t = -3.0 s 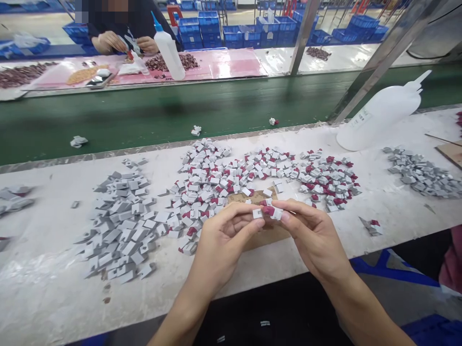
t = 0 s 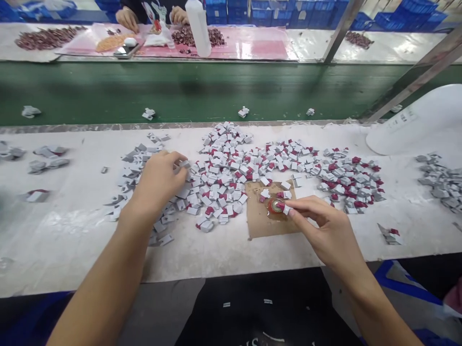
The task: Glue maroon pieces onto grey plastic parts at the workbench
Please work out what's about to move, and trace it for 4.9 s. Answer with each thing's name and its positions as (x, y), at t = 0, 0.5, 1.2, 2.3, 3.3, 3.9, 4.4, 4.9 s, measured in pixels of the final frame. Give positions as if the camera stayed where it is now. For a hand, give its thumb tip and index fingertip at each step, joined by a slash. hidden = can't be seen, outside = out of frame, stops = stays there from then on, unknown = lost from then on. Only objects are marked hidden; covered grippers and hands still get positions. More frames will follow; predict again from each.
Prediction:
grey and maroon plastic part: (282, 207) (287, 203) (309, 197) (261, 110) (250, 105) stops
small grey plastic piece: (185, 164) (234, 191) (286, 199) hidden hidden hidden hidden hidden
grey and maroon plastic part: (310, 111) (310, 111) (310, 111) (277, 105) hidden (300, 210) (292, 207) (287, 207)
small grey plastic piece: hidden hidden hidden hidden hidden (180, 172) (247, 225) (244, 233)
left hand: (186, 167)/(189, 165) (241, 196)/(234, 189) (294, 203)/(293, 198) (262, 115)/(258, 112) (208, 156)/(219, 154) (185, 170)/(183, 173) (247, 226)/(249, 231) (241, 237)/(245, 232)
right hand: (289, 208)/(283, 205) (289, 206)/(280, 205) (304, 202)/(300, 195) (266, 104)/(269, 102) unknown

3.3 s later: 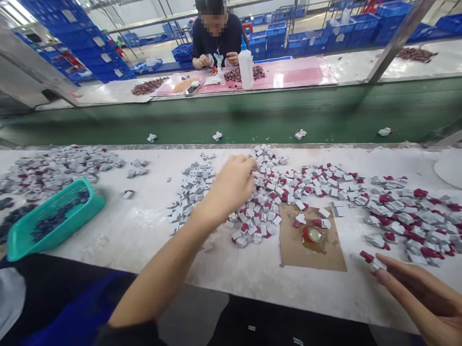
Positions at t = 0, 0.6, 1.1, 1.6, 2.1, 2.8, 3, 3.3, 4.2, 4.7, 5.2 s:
grey and maroon plastic part: hidden (348, 244) (342, 239) (334, 238) (334, 238) (350, 240) (341, 240) (332, 234) (299, 124) (297, 127) (283, 137)
small grey plastic piece: hidden (227, 188) (283, 247) (279, 254) (279, 252) (320, 232) (318, 233) (311, 232) hidden hidden hidden
grey and maroon plastic part: (385, 132) (385, 132) (385, 132) (385, 132) (385, 132) (385, 132) (385, 132) (385, 132) (329, 146) (355, 260) (353, 248)
left hand: (250, 175)/(259, 174) (232, 187)/(228, 189) (283, 248)/(284, 254) (275, 259)/(279, 254) (277, 255)/(281, 251) (331, 239)/(332, 234) (326, 239)/(332, 235) (316, 236)/(323, 234) (299, 130)/(294, 127) (296, 139)/(290, 133) (212, 186)/(218, 184)

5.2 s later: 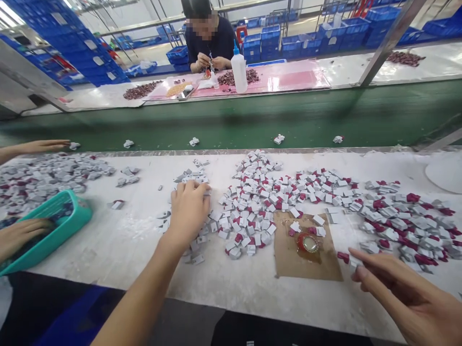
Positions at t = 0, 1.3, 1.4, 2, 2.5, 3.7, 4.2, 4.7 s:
grey and maroon plastic part: (349, 259) (338, 249) (341, 249) (339, 251) (275, 213) (309, 135) (296, 144) (296, 144)
small grey plastic piece: hidden (288, 266) (293, 258) (316, 245) (257, 211) hidden hidden hidden
grey and maroon plastic part: (338, 139) (338, 139) (338, 139) (338, 139) (338, 139) (355, 271) (352, 263) (324, 251)
left hand: (206, 195)/(211, 192) (286, 267)/(289, 265) (295, 261)/(296, 257) (325, 251)/(330, 247) (268, 213)/(266, 206) (312, 139)/(302, 134) (203, 198)/(200, 191) (205, 198)/(199, 200)
right hand: (353, 267)/(346, 252) (337, 251)/(334, 240) (341, 249)/(336, 238) (333, 251)/(325, 239) (290, 173)/(275, 170) (356, 279)/(352, 271) (358, 272)/(353, 256) (330, 252)/(318, 245)

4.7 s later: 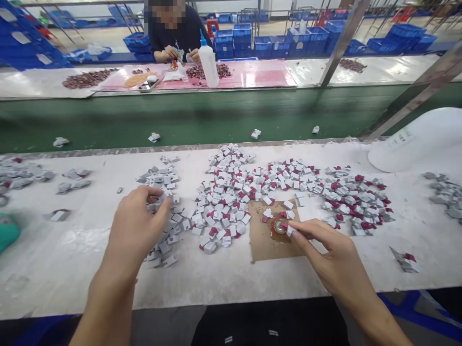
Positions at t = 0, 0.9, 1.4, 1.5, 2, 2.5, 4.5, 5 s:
grey and maroon plastic part: (286, 228) (300, 228) (305, 231) (302, 231) (270, 218) (266, 209) (250, 134) (250, 134)
small grey plastic piece: (163, 196) (273, 228) (290, 228) (289, 229) (262, 220) (259, 212) hidden hidden
grey and maroon plastic part: (315, 130) (315, 130) (315, 130) (315, 130) (315, 130) (264, 130) hidden (302, 231)
left hand: (172, 196)/(165, 198) (281, 232)/(279, 228) (299, 234)/(298, 226) (298, 234)/(297, 227) (270, 223)/(266, 217) (265, 212)/(266, 210) (166, 183)/(169, 185) (245, 250)/(251, 254)
right hand: (295, 231)/(286, 227) (304, 228)/(298, 223) (311, 231)/(306, 225) (308, 232)/(303, 226) (275, 215)/(265, 214) (253, 129)/(256, 124) unknown

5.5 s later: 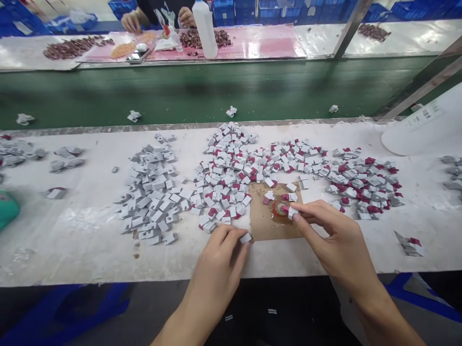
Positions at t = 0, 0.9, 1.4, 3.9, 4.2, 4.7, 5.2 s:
grey and maroon plastic part: (289, 211) hidden (321, 208) outside stops
small grey plastic piece: (245, 237) (278, 218) (285, 217) hidden hidden hidden hidden
grey and maroon plastic part: (334, 109) (334, 109) (334, 109) (301, 219) (287, 205) (283, 202) (294, 205)
small grey plastic piece: hidden hidden hidden hidden (208, 190) (220, 205) (233, 221)
left hand: (243, 241)/(250, 235) (283, 222)/(283, 216) (293, 220)/(295, 215) (178, 180)/(180, 179) (209, 195)/(212, 191) (241, 258)/(252, 242) (218, 285)/(247, 274)
right hand: (294, 214)/(286, 207) (309, 216)/(298, 206) (300, 219)/(292, 209) (310, 227)/(307, 219) (299, 215)/(291, 207) (297, 213)/(285, 207) (300, 213)/(293, 204)

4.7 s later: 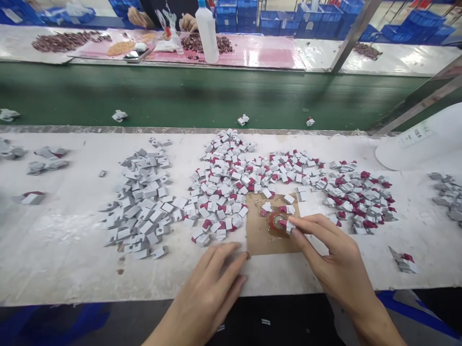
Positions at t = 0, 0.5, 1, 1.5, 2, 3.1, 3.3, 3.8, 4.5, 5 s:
grey and maroon plastic part: (287, 225) (296, 228) (323, 221) (335, 236) (315, 240) (274, 228) (250, 217) (202, 127) (221, 114) (210, 115)
small grey plastic piece: (217, 218) (231, 238) (248, 261) (295, 239) (286, 231) (267, 225) (247, 215) hidden hidden hidden
grey and maroon plastic part: hidden (369, 131) (369, 131) (369, 131) (369, 131) (369, 131) (369, 131) (224, 122) (294, 126) (343, 190)
left hand: (237, 275)/(249, 257) (211, 306)/(243, 293) (247, 265)/(254, 258) (299, 243)/(297, 236) (295, 235)/(300, 232) (270, 231)/(280, 232) (252, 217)/(259, 217) (210, 137)/(209, 133) (226, 119)/(219, 116) (174, 162)/(182, 155)
right hand: (297, 229)/(284, 223) (300, 229)/(292, 220) (326, 222)/(314, 212) (337, 233)/(323, 222) (313, 240)/(309, 230) (282, 231)/(270, 222) (262, 214)/(248, 202) (213, 117)/(218, 110) (288, 124)/(289, 129) (342, 189)/(344, 195)

